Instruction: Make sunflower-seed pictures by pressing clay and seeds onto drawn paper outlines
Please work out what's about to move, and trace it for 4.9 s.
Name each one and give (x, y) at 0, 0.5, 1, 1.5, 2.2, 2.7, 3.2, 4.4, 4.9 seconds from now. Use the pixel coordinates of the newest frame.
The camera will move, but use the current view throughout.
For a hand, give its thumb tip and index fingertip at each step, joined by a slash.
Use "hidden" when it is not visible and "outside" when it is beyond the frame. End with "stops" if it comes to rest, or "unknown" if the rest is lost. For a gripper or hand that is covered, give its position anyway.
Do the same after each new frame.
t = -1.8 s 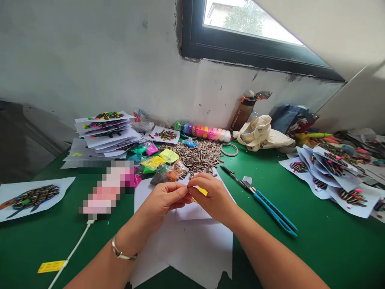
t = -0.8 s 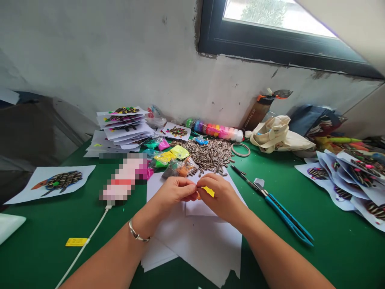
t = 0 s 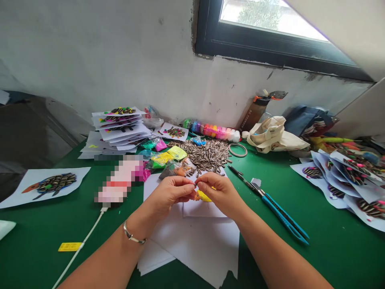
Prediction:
small dark clay piece: (196, 186) (196, 187) (201, 181) (219, 198) (217, 201) (218, 203) hidden hidden hidden
right hand: (197, 184)/(194, 187) (198, 184)/(198, 191) (202, 181)/(201, 183) (223, 199)/(217, 200) (223, 203)/(215, 203) (223, 203)/(218, 204) (225, 211)/(216, 206) stops

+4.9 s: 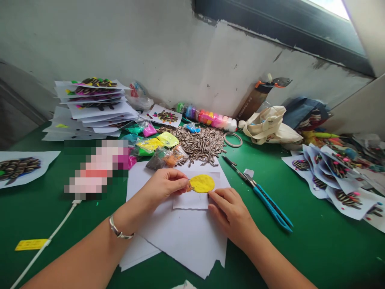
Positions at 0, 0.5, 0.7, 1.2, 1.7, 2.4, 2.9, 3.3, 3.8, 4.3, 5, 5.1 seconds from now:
right hand: (213, 205)/(207, 195) (215, 204)/(207, 196) (213, 206)/(206, 200) (213, 204)/(207, 196) (215, 204)/(208, 195) (215, 205)/(207, 198) (215, 206)/(207, 200) (215, 205)/(207, 201) (216, 202)/(208, 196) (214, 203)/(206, 197) (220, 194)/(212, 185) (215, 192)/(203, 182)

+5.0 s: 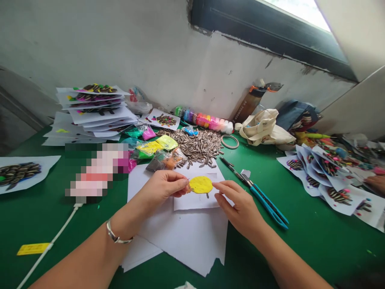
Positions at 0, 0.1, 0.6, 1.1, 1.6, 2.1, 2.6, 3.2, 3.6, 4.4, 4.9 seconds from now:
small dark clay piece: hidden hidden (190, 181) (189, 181) (190, 180) (192, 180) (192, 181) (201, 177) (201, 181) stops
left hand: (191, 181)/(189, 188) (192, 181)/(190, 189) (192, 181)/(192, 189) (193, 180)/(193, 186) (195, 181)/(194, 188) (197, 181)/(196, 190) (195, 176)/(198, 192) (188, 170)/(188, 179) stops
right hand: (218, 194)/(210, 185) (212, 192)/(201, 182) (197, 187)/(188, 177) (193, 191)/(183, 180) (193, 188)/(184, 179) (195, 184)/(187, 178) (197, 184)/(192, 185) (205, 179)/(200, 179) (201, 182)/(199, 188) (202, 183)/(198, 186) (203, 185)/(195, 187)

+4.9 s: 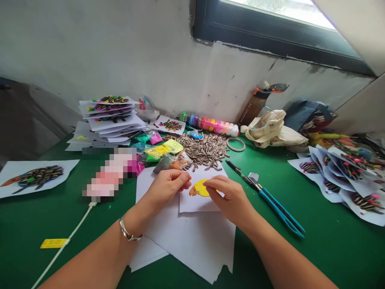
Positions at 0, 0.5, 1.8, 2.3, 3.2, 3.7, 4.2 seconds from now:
small dark clay piece: (205, 184) (206, 188) (205, 193) (205, 194) (205, 197) stops
left hand: (194, 174)/(193, 181) (191, 176)/(190, 187) (191, 182)/(189, 190) (191, 182)/(189, 192) (190, 183)/(187, 193) (191, 183)/(187, 192) (201, 203)/(202, 201)
right hand: (210, 187)/(201, 189) (212, 189)/(204, 194) (212, 197)/(203, 197) (210, 197)/(203, 199) (210, 196)/(205, 199) (212, 202)/(204, 204) (213, 201)/(206, 203)

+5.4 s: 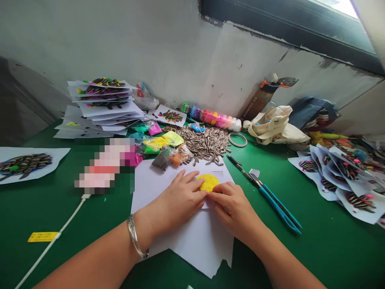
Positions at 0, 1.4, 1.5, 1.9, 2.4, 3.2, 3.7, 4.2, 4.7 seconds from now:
left hand: (202, 200)/(208, 196) (201, 200)/(205, 199) (201, 200)/(206, 198) (199, 201)/(205, 197) (197, 190)/(200, 188) (199, 200)/(199, 194) stops

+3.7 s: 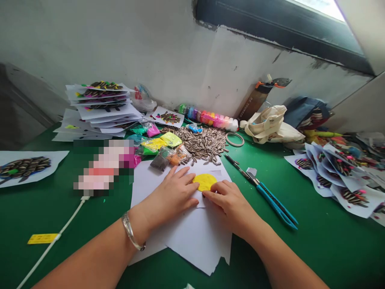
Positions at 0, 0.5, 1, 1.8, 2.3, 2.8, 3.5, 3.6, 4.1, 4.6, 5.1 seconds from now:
right hand: (214, 197)/(202, 195) (214, 197)/(203, 198) (211, 198)/(204, 199) (213, 195)/(200, 193) (209, 195)/(203, 198) (214, 196)/(201, 196) (209, 196)/(200, 196) (211, 196)/(201, 196) (211, 197)/(204, 200) (212, 197)/(204, 199) (211, 201)/(201, 203)

